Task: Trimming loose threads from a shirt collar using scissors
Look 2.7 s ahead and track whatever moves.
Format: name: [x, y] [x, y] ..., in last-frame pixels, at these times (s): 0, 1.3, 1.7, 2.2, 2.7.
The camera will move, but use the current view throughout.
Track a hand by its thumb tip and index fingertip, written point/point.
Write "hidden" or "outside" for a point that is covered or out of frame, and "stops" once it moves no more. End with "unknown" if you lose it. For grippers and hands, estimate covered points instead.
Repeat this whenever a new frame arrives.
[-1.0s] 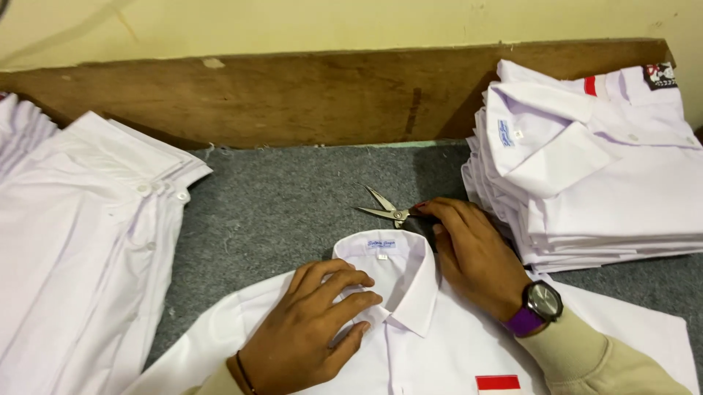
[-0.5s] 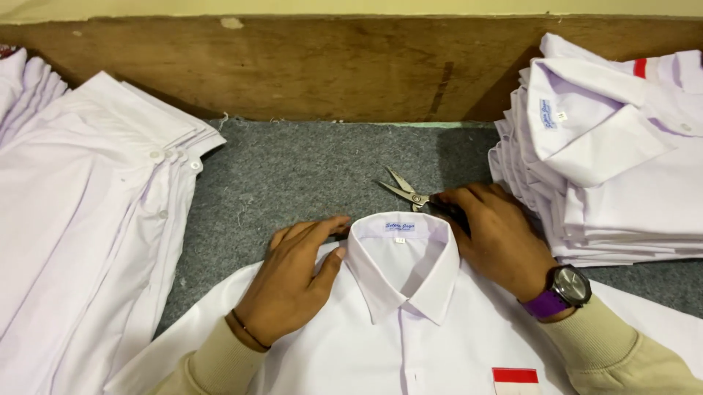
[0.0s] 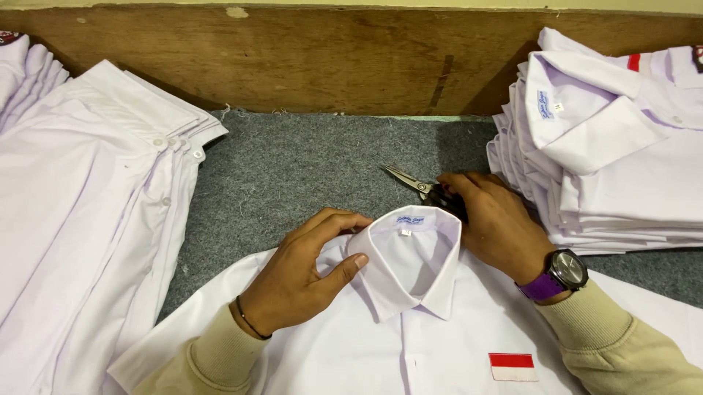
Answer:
scissors with dark red handles: [426, 190] [436, 240] [453, 239] [474, 221] [468, 226]
white collared shirt with flag patch: [409, 324] [397, 317] stops
left hand: [363, 257]/[371, 222] [359, 249]/[367, 235] [352, 239]/[363, 234] [339, 254]/[361, 241] [346, 260]/[379, 237]
right hand: [438, 218]/[439, 180] [446, 259]/[455, 232] [454, 265]/[470, 228] [465, 256]/[500, 208] [466, 259]/[488, 215]

